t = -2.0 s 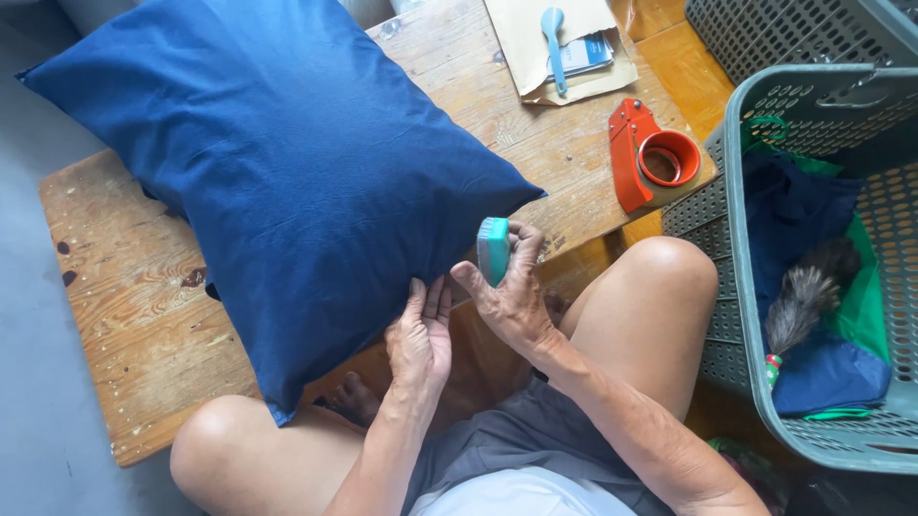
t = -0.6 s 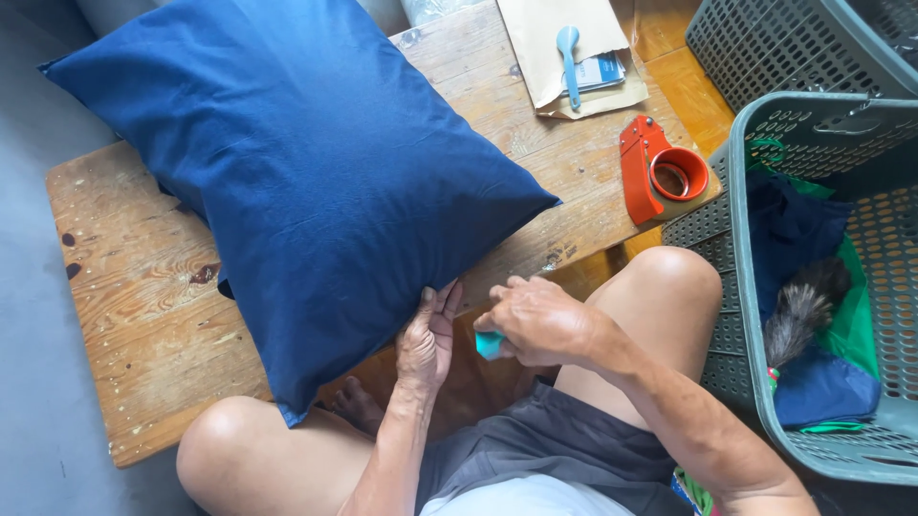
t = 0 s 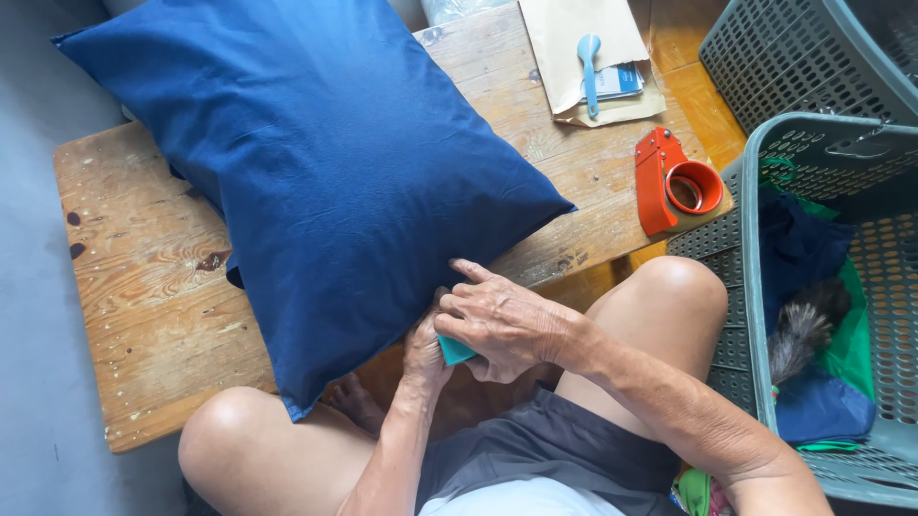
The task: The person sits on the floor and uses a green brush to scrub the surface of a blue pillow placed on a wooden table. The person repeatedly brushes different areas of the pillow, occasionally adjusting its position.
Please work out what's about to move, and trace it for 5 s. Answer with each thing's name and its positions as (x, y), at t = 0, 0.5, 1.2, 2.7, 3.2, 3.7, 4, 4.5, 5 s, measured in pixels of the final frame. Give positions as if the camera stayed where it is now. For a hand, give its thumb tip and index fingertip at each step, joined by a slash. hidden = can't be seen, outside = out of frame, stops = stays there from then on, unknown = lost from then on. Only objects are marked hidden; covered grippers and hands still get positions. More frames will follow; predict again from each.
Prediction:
blue pillow: (313, 169) (314, 168) (309, 170) (312, 161) (320, 159) (309, 157) (318, 165) (323, 159) (330, 154)
green scrub brush: (456, 347) (454, 349) (491, 357) (576, 183) (348, 271) (529, 167) (484, 184) (577, 175) (568, 186)
left hand: (446, 285)/(456, 291) (451, 288)/(462, 284) (446, 284)/(456, 269) (450, 289)/(457, 274) (444, 303)/(444, 291) (449, 293)/(446, 276) (466, 279)/(470, 276) (468, 274)/(476, 263) (490, 262)/(501, 251)
right hand: (475, 363)/(443, 330) (472, 363)/(444, 334) (482, 371)/(476, 338) (570, 163)/(596, 153) (337, 291)/(314, 274) (527, 160)/(539, 145) (475, 193)/(489, 144) (567, 177)/(601, 141) (561, 191)/(585, 159)

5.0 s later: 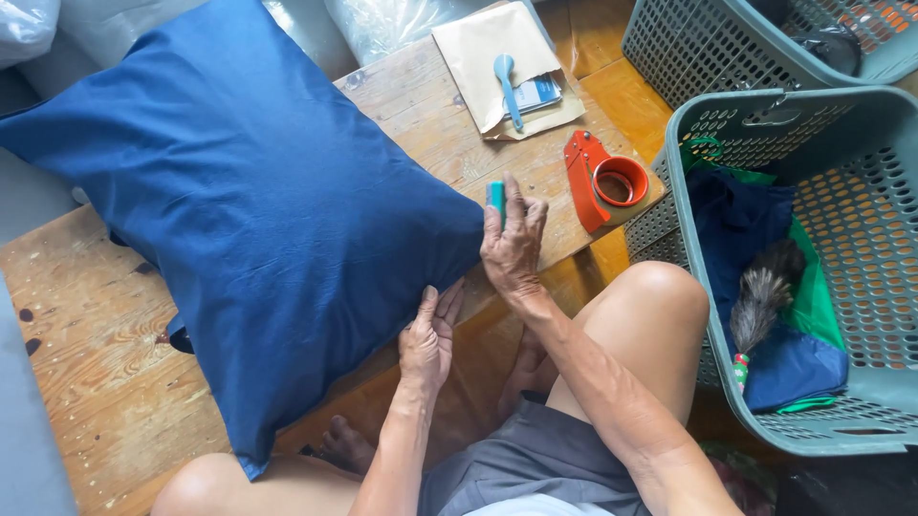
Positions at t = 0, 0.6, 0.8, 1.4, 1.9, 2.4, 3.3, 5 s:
green scrub brush: (496, 204) (459, 216) (459, 214) (456, 214) (455, 212) (456, 211) (452, 233) (264, 308)
left hand: (436, 288)/(446, 275) (457, 299)/(467, 316) (499, 315)/(465, 329) (492, 299)/(469, 298) (395, 253)/(394, 249) (471, 329)/(465, 326) (420, 278)/(443, 278) (406, 361)/(413, 356)
right hand: (491, 209)/(506, 176) (453, 223)/(465, 185) (455, 222)/(465, 184) (453, 222)/(463, 185) (451, 221)/(462, 184) (453, 220)/(464, 183) (440, 246)/(450, 204) (282, 317)/(252, 301)

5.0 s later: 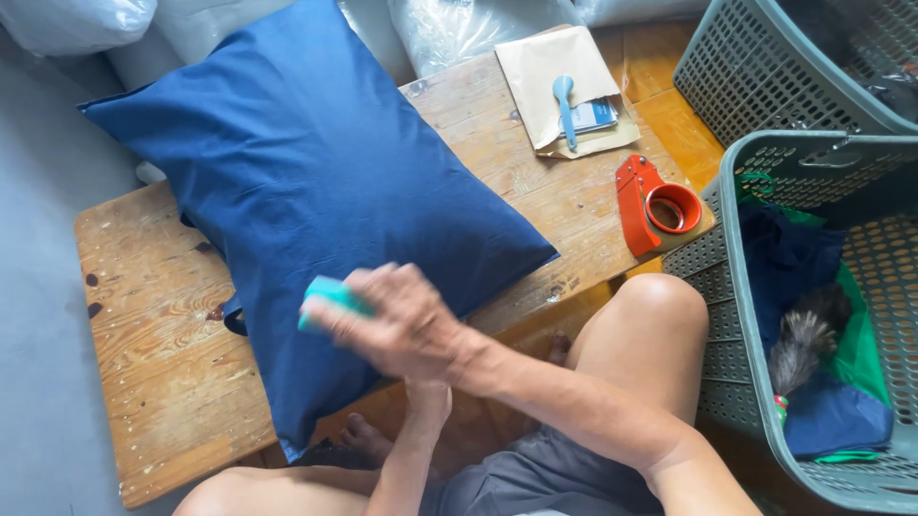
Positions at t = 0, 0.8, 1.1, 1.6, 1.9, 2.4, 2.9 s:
blue pillow: (318, 212) (323, 230) (307, 217) (314, 197) (297, 206) (293, 224) (300, 225)
green scrub brush: (333, 301) (550, 212) (460, 266) (412, 330) (407, 245) (397, 443) (387, 328)
left hand: (438, 369)/(446, 365) (387, 341)/(401, 369) (346, 346)/(332, 349) (262, 317)/(255, 338) (324, 358)/(331, 368) (329, 364)/(335, 365) (332, 368)/(346, 362)
right hand: (346, 311)/(325, 293) (538, 217)/(573, 179) (461, 278)/(469, 237) (405, 349)/(414, 297) (403, 268)/(405, 220) (408, 439)/(375, 426) (395, 339)/(378, 309)

